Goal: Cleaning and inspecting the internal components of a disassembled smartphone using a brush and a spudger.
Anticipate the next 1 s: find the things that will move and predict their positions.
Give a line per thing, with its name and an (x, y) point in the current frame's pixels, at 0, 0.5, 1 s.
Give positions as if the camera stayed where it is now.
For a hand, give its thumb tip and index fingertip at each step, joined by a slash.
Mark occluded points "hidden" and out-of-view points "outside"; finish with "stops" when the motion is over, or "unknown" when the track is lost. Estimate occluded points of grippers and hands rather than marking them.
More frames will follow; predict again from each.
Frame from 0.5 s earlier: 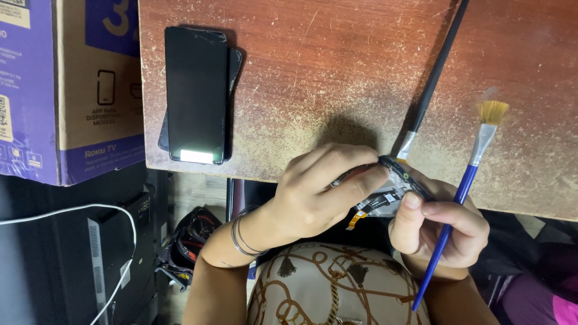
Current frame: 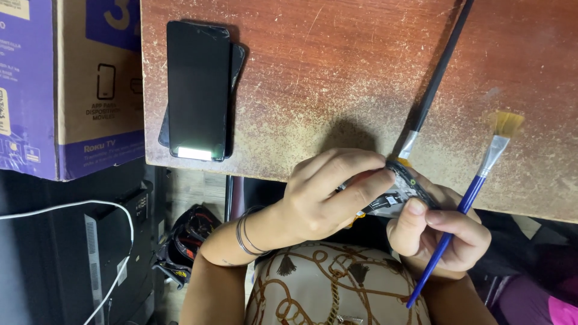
disassembled smartphone frame: (388, 190) (386, 188) (376, 190)
left hand: (378, 187)/(388, 176) (376, 180)/(378, 171) (376, 174)/(378, 160)

